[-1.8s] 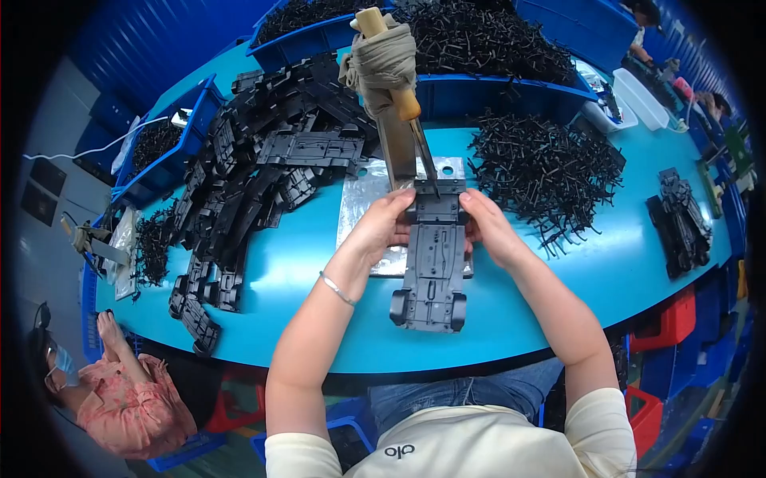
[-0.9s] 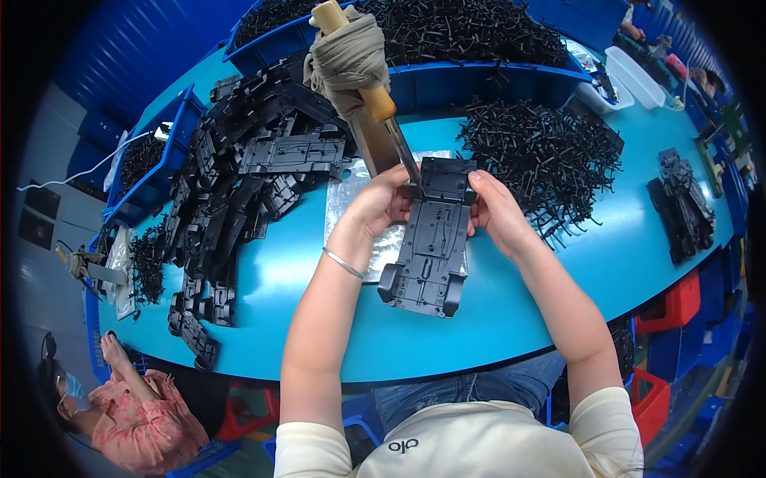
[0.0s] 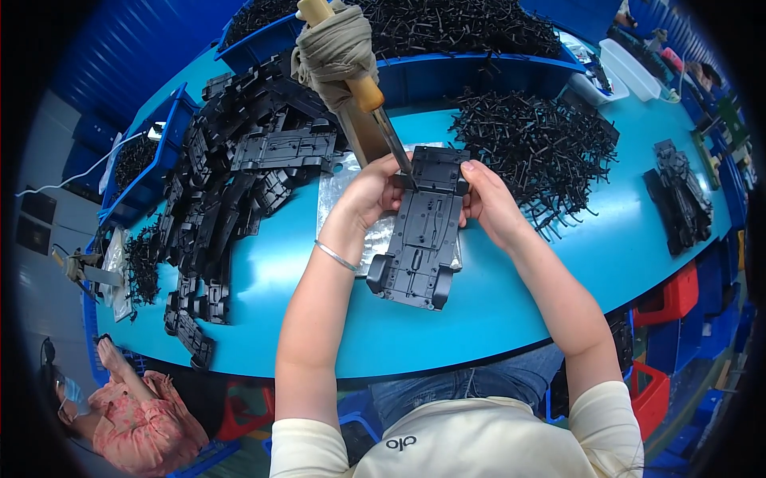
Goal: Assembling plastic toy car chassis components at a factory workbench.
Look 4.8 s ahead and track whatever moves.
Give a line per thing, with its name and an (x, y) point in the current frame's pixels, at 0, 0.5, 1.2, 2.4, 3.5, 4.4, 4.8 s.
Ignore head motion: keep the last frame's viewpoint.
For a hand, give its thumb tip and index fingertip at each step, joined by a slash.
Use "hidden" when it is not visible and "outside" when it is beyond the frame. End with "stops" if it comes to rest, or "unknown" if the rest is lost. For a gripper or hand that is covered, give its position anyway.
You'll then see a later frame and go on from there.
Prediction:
black toy car chassis: (424, 227) (424, 226) (405, 219) (404, 216) (389, 200) stops
left hand: (409, 152)/(415, 165) (409, 156)/(419, 161) (406, 145)/(423, 157) (396, 144)/(412, 154) (378, 179)/(364, 183) stops
right hand: (465, 163)/(454, 177) (466, 164)/(452, 173) (452, 168)/(438, 173) (449, 161)/(437, 167) (441, 176)/(438, 177) (440, 173)/(440, 183) unknown

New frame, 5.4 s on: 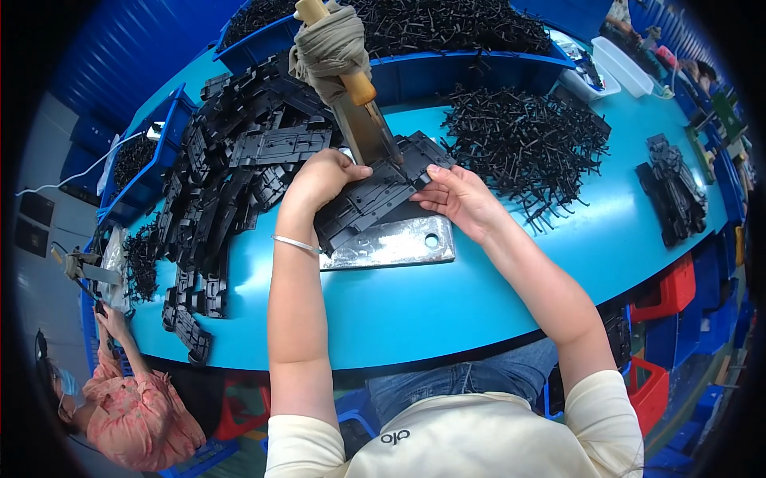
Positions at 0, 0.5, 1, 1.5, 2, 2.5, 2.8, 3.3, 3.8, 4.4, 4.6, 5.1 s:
black toy car chassis: (379, 192) (380, 192) (381, 191) (431, 232) (490, 248) (451, 288) (460, 289) (482, 306) (482, 312) (484, 278) (645, 183) (678, 185)
left hand: (369, 173)/(353, 182) (369, 173)/(353, 182) (372, 174)/(355, 180) (400, 246)/(391, 228) (457, 320)/(448, 250) (438, 339)/(481, 295) (434, 333)/(490, 303) (455, 358)/(496, 326) (461, 369)/(494, 333) (483, 342)/(483, 313) (396, 289)/(392, 256) (241, 210)/(211, 191)
right hand: (432, 166)/(428, 174) (431, 167)/(429, 175) (436, 159)/(431, 173) (484, 200)/(477, 203) (534, 262)/(527, 226) (561, 269)/(549, 257) (540, 277)/(543, 270) (531, 283)/(538, 269) (525, 290)/(534, 281) (511, 307)/(510, 270) (647, 209)/(647, 195) (675, 190)/(683, 184)

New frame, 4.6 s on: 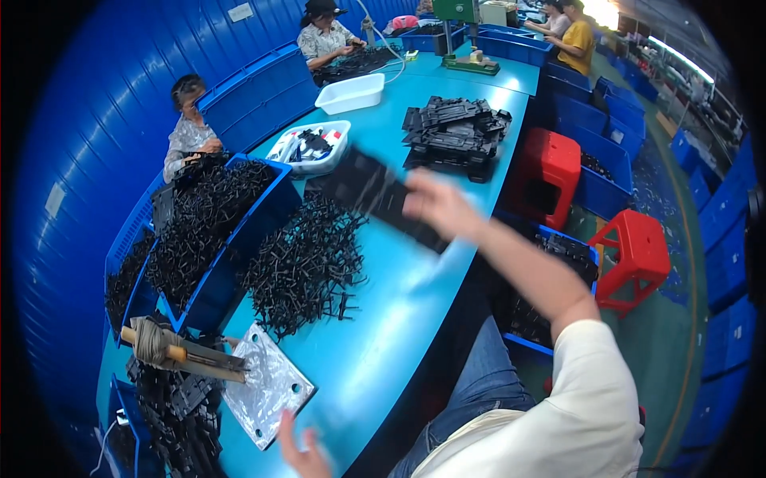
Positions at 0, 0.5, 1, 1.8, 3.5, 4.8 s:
black toy car chassis: (383, 198) (450, 128) (446, 133) stops
black toy car chassis: hidden hidden hidden outside (337, 431) (346, 428)
small black plastic axle bracket: hidden hidden hidden hidden (369, 355) (348, 410)
left hand: (306, 432)/(286, 417) (211, 444)/(185, 444) (192, 443)/(172, 437) outside/(170, 474) (332, 426)/(320, 405) (342, 422)/(327, 406)
right hand: (404, 212)/(400, 198) (453, 133)/(456, 119) (404, 278)/(393, 248) (359, 260)/(357, 259) (367, 344)/(369, 340) (350, 384)/(358, 385)

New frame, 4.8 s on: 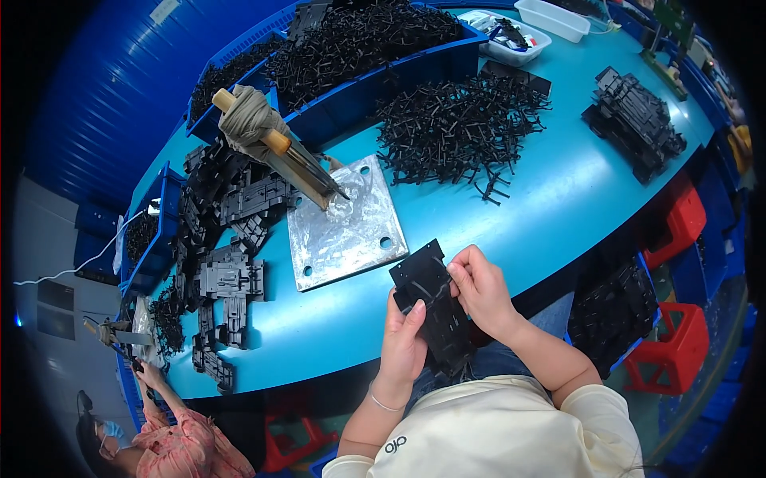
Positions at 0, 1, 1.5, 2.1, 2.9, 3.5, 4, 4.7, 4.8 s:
black toy car chassis: (436, 313) (440, 318) (438, 319) (438, 324) (438, 324) (440, 327) stops
left hand: (421, 303)/(412, 276) (438, 304)/(421, 282) (436, 300)/(421, 283) (427, 294)/(414, 281) (429, 293)/(414, 279) (438, 298)/(419, 283) (439, 303)/(419, 289) stops
right hand: (452, 267)/(457, 273) (447, 297)/(426, 279) (444, 300)/(426, 280) (452, 296)/(456, 294) (452, 297)/(441, 268) (455, 305)/(442, 265) (450, 299)/(441, 266) (452, 302)/(440, 273) (454, 302)/(441, 273)

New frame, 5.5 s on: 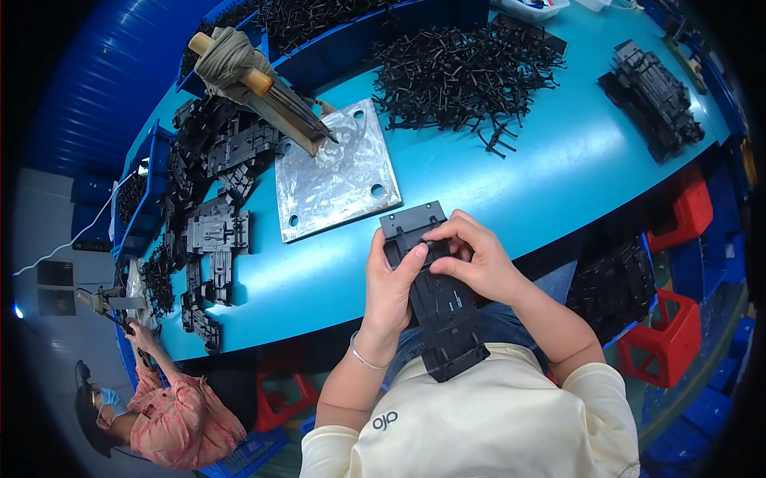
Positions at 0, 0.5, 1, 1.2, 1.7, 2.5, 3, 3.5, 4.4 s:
black toy car chassis: (436, 293) (433, 291) (463, 242) (486, 212) (446, 211) (440, 261) (427, 248) (400, 230) (379, 203)
small black plastic axle bracket: (423, 249) (420, 246) (463, 222) (491, 192) (427, 180) hidden hidden hidden hidden
left hand: (425, 246)/(411, 223) (421, 253)/(402, 221) (455, 236)/(431, 182) (461, 241)/(439, 189) (478, 247)/(424, 201) (400, 217)/(416, 192) (383, 214)/(396, 197) (352, 191)/(367, 180) (335, 159)/(354, 153)
right hand: (434, 266)/(428, 237) (426, 251)/(420, 217) (469, 235)/(483, 186) (489, 202)/(516, 161) (472, 310)/(461, 204) (451, 188)/(447, 195) (431, 178)/(428, 197) (392, 156)/(390, 173) (381, 128)/(386, 147)

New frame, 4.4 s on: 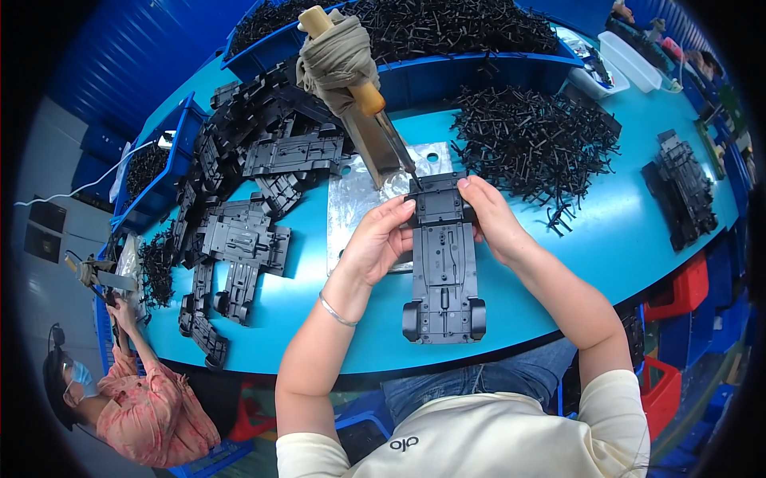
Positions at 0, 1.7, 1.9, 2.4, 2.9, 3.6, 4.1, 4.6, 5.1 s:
black toy car chassis: (443, 258) (444, 260) (445, 258) (420, 261) (411, 262) (412, 262) (412, 262) (412, 259) (425, 230)
left hand: (409, 202)/(426, 199) (410, 204)/(426, 201) (409, 202)/(424, 200) (390, 207)/(401, 201) (381, 205)/(392, 202) (378, 206)/(393, 201) (379, 207)/(392, 200) (383, 208)/(382, 197) (407, 177)/(420, 185)
right hand: (461, 182)/(458, 202) (461, 183)/(459, 203) (463, 181)/(458, 202) (444, 194)/(430, 205) (436, 192)/(423, 205) unknown

